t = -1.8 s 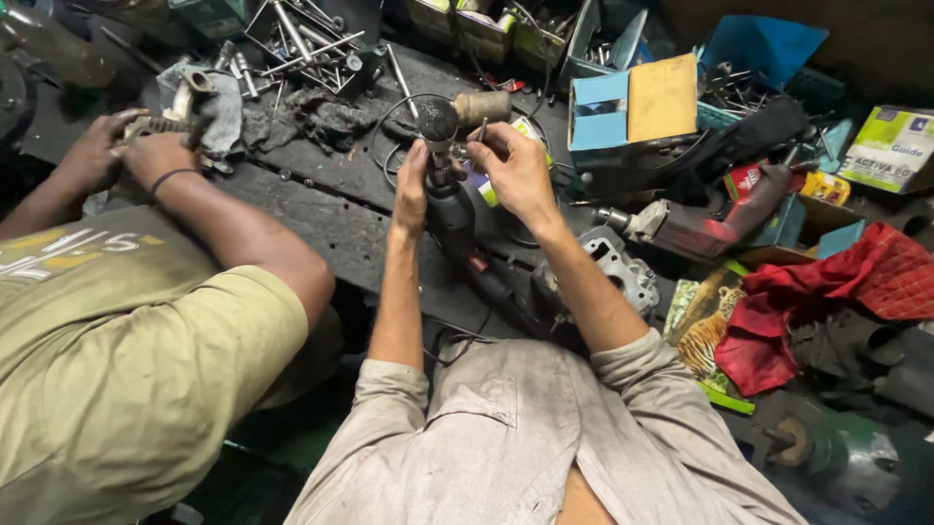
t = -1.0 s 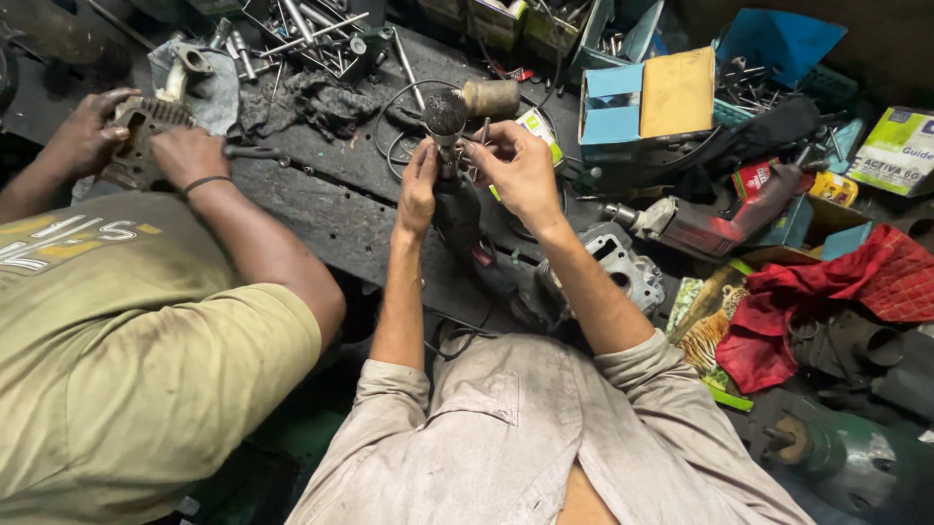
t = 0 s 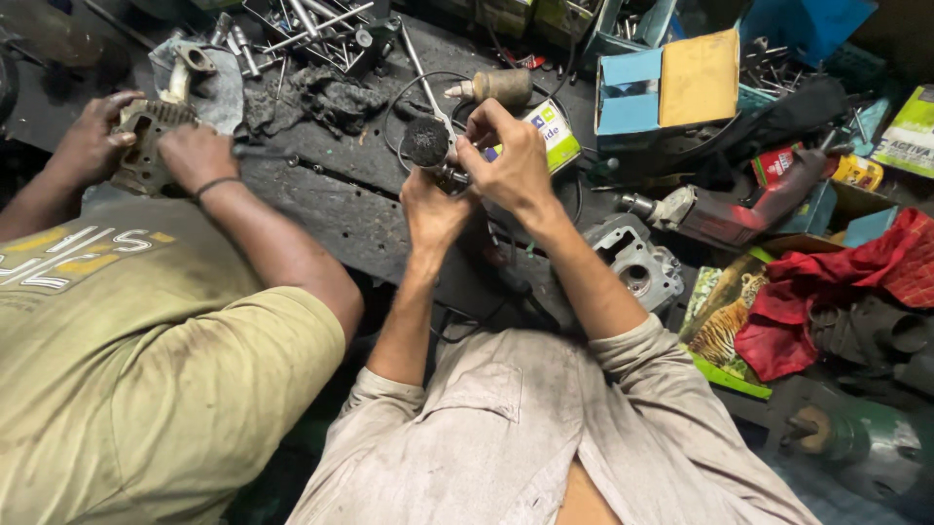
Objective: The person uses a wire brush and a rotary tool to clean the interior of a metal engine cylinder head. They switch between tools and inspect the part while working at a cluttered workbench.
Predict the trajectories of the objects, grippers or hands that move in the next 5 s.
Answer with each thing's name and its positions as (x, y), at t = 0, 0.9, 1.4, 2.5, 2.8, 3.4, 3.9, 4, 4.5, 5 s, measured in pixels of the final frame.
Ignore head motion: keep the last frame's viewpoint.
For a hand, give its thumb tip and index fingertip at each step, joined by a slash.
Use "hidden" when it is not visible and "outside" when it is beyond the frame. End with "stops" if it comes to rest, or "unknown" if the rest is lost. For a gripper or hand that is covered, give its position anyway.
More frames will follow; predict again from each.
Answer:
dark grey electric drill with wire cup brush: (470, 233) (428, 192) (473, 203) (466, 222) (458, 205) (456, 206) (463, 216) (464, 217) (455, 198) (509, 216)
T-shaped metal chuck key: (464, 169) (447, 171) (475, 191) (474, 206) (464, 208) (472, 211) (475, 212) (475, 206) (472, 206) (489, 217)
short thick steel rod: (711, 302) (711, 302) (711, 302) (711, 302) (711, 302) (711, 302) (711, 302) (711, 302) (711, 302) (764, 305)
left hand: (479, 178)/(450, 157) (467, 207)/(455, 172) (466, 235)/(463, 170) (473, 236)/(456, 162) (467, 236)/(456, 167) (467, 234)/(449, 170) (475, 231)/(460, 169) (475, 232)/(461, 168) (456, 198)/(451, 176) (479, 197)/(491, 176)
right hand: (463, 139)/(475, 129) (453, 154)/(453, 146) (459, 213)/(469, 198) (477, 197)/(473, 206) (461, 203)/(462, 206) (471, 204)/(470, 208) (478, 202)/(475, 208) (477, 201)/(475, 208) (470, 200)/(467, 197) (734, 320)/(749, 314)

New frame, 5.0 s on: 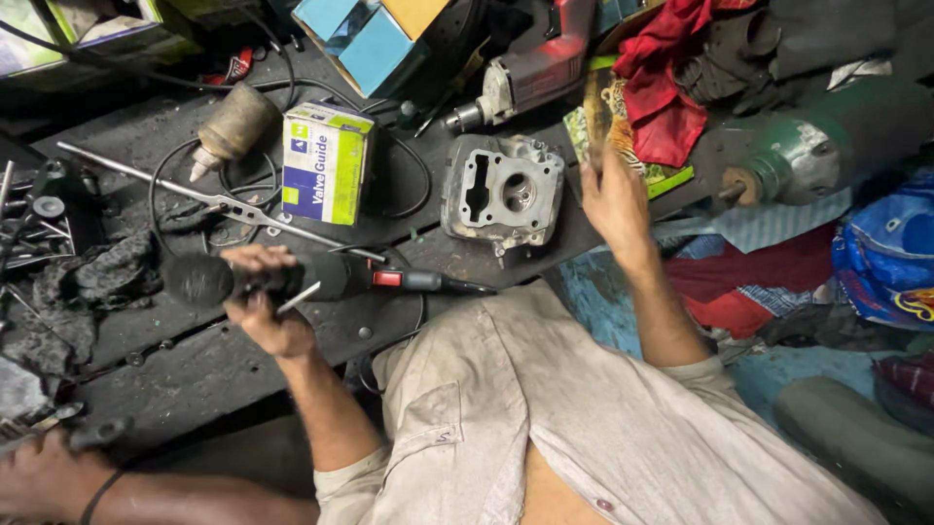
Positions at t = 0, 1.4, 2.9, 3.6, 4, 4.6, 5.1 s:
dark grey electric drill with wire cup brush: (314, 277) (315, 298) (274, 300) (265, 312) (264, 312) (294, 308) (300, 309)
T-shaped metal chuck key: (296, 298) (312, 288) (279, 320) (270, 334) (275, 330) (290, 297) (297, 299)
short thick steel rod: (594, 124) hidden (299, 265) (285, 295) (267, 277) (345, 228) (355, 260)
left hand: (266, 295)/(259, 262) (274, 296)/(257, 272) (248, 315)/(237, 278) (232, 335)/(230, 275) (235, 328)/(233, 273) (256, 310)/(239, 282) (254, 310)/(239, 283)
right hand: (581, 160)/(588, 144) (356, 320)/(361, 332) (293, 308)/(297, 298) (277, 328)/(279, 318) (281, 325)/(281, 312) (335, 225)/(328, 245) (372, 294)/(381, 301)

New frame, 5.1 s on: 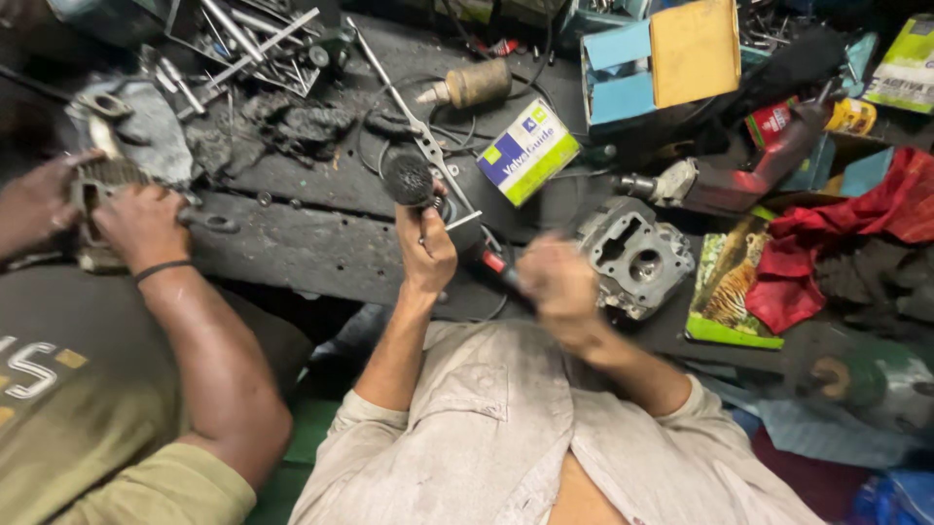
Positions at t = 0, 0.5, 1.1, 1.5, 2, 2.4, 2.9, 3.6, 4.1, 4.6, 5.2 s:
dark grey electric drill with wire cup brush: (457, 230) (451, 235) (453, 224) (455, 226) (454, 225) (452, 227) (436, 215) (450, 227) (477, 227) (564, 342) (673, 396)
T-shaped metal chuck key: (461, 222) (455, 222) (444, 228) (443, 232) (443, 232) (443, 230) (420, 220) hidden hidden hidden hidden
short thick steel rod: (559, 219) (601, 238) (660, 265) (522, 234) (559, 187) (541, 86) stops
left hand: (428, 207)/(432, 180) (423, 209)/(426, 186) (416, 208)/(422, 186) (415, 209)/(421, 186) (413, 210)/(421, 187) (419, 206)/(423, 179) (441, 229)/(426, 185) (439, 220)/(445, 192) (462, 209)/(467, 178) (580, 278)/(583, 267) (665, 350)/(686, 345)
right hand: (540, 255)/(533, 266) (537, 286)/(539, 265) (648, 292)/(600, 308) (513, 269)/(499, 282) (551, 224)/(527, 239) (582, 129)/(541, 125) (448, 244)/(452, 238) (539, 226)/(517, 223) (542, 327)/(541, 288) (557, 407)/(561, 357) (658, 457)/(680, 408)

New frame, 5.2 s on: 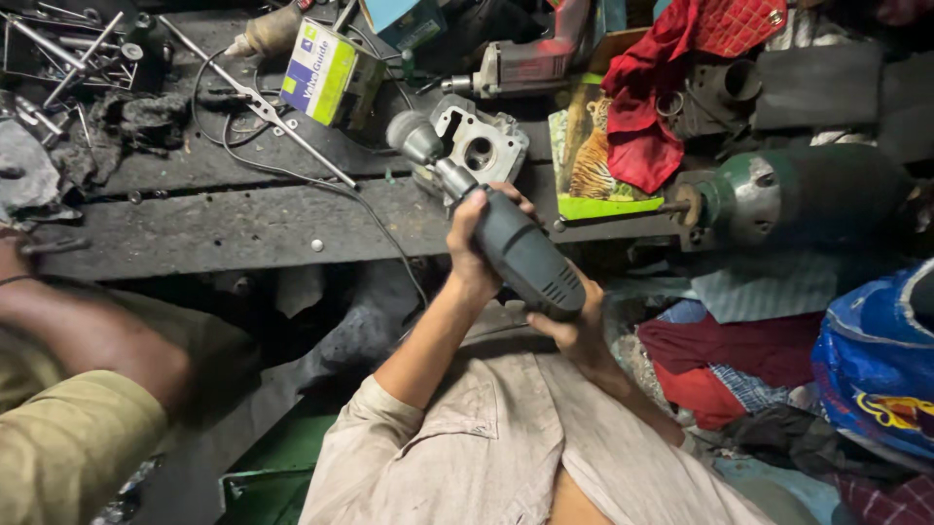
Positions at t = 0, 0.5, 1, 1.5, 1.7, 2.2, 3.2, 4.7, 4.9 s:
dark grey electric drill with wire cup brush: (518, 248) (589, 226) (544, 212) (534, 168) (533, 169) (521, 203) (558, 200) (579, 230) (591, 244)
left hand: (476, 196)/(511, 194) (553, 227)/(526, 237) (555, 248)/(551, 188) (550, 203)/(553, 133) (541, 195)/(549, 122) (510, 214)/(535, 131) (557, 236)/(574, 162) (564, 269)/(603, 204) (568, 283)/(609, 215)
right hand: (530, 315)/(541, 264) (605, 303)/(605, 272) (572, 281)/(588, 219) (570, 225)/(579, 163) (583, 225)/(594, 167) (594, 279)/(589, 194) (588, 264)/(606, 197) (586, 288)/(629, 229) (595, 295)/(633, 243)

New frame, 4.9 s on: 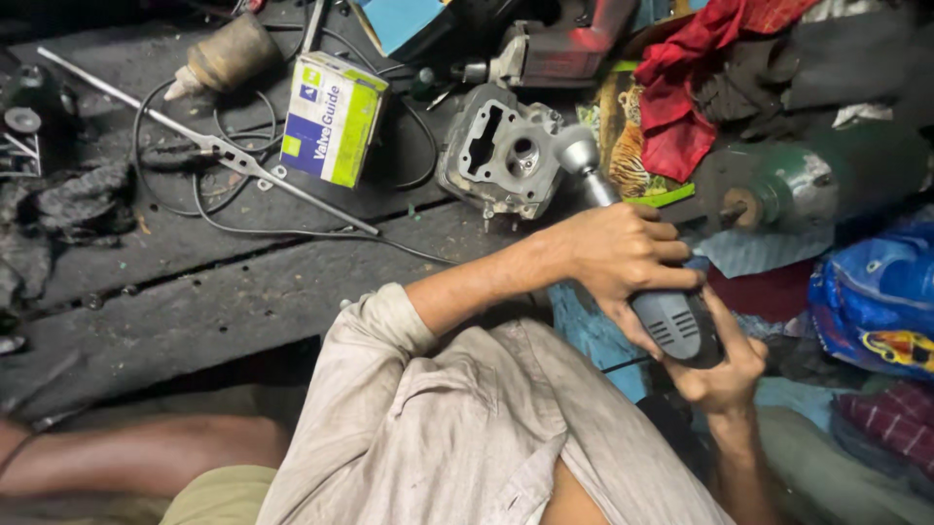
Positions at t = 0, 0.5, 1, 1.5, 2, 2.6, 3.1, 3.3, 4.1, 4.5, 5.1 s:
dark grey electric drill with wire cup brush: (657, 292) (624, 246) (603, 149) (621, 222) (620, 283) (597, 316) (604, 324) (601, 316) (587, 307) (584, 290) (595, 293)
left hand: (647, 346)/(689, 272) (641, 302)/(630, 220) (637, 171)/(596, 106) (645, 252)/(614, 160) (611, 332)/(632, 252) (590, 362)/(605, 290) (596, 368)/(599, 296) (593, 361)/(597, 291) (577, 346)/(586, 281) (580, 336)/(577, 268) (592, 336)/(593, 268)
right hand: (658, 335)/(701, 285) (663, 314)/(660, 253) (733, 203)/(661, 129) (725, 268)/(676, 180) (634, 334)/(661, 267) (609, 376)/(637, 304) (609, 390)/(632, 322) (605, 380)/(632, 316) (584, 358)/(612, 300) (584, 354)/(607, 289) (592, 354)/(617, 293)

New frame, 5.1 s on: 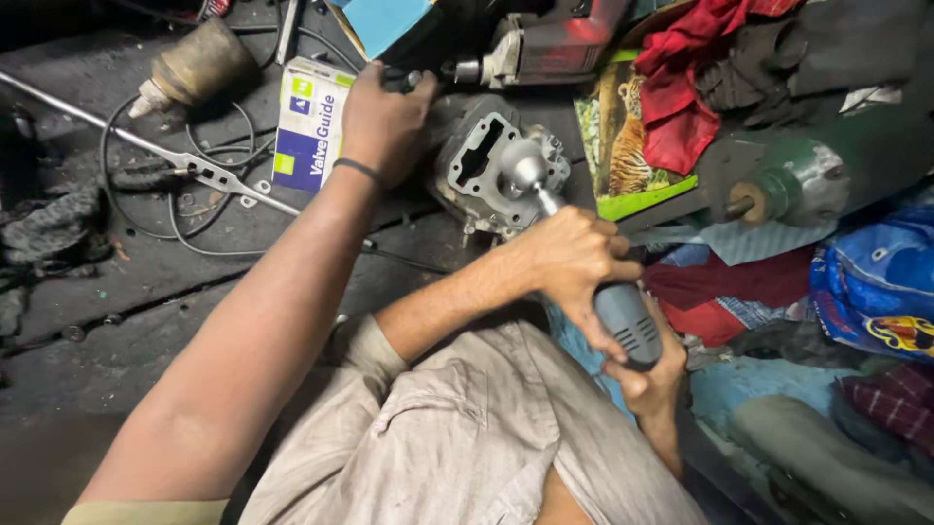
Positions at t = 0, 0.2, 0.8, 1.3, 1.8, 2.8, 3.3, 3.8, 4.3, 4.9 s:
dark grey electric drill with wire cup brush: (613, 299) (622, 297) (623, 293) (624, 304) (627, 319) (598, 177) (555, 204) (612, 199) (671, 258) (639, 219)
left hand: (616, 347)/(613, 276) (620, 346)/(611, 273) (621, 348)/(609, 274) (629, 362)/(617, 287) (640, 383)/(604, 305) (623, 217)/(586, 129) (576, 241)/(543, 158) (627, 238)/(618, 145) (677, 301)/(701, 197) (669, 263)/(635, 169)
right hand: (611, 359)/(632, 295) (621, 361)/(637, 292) (615, 355)/(619, 317) (620, 368)/(626, 334) (652, 399)/(646, 374) (718, 196)/(645, 123) (631, 233)/(584, 152) (729, 236)/(657, 148) (758, 306)/(712, 205) (710, 266)/(665, 172)

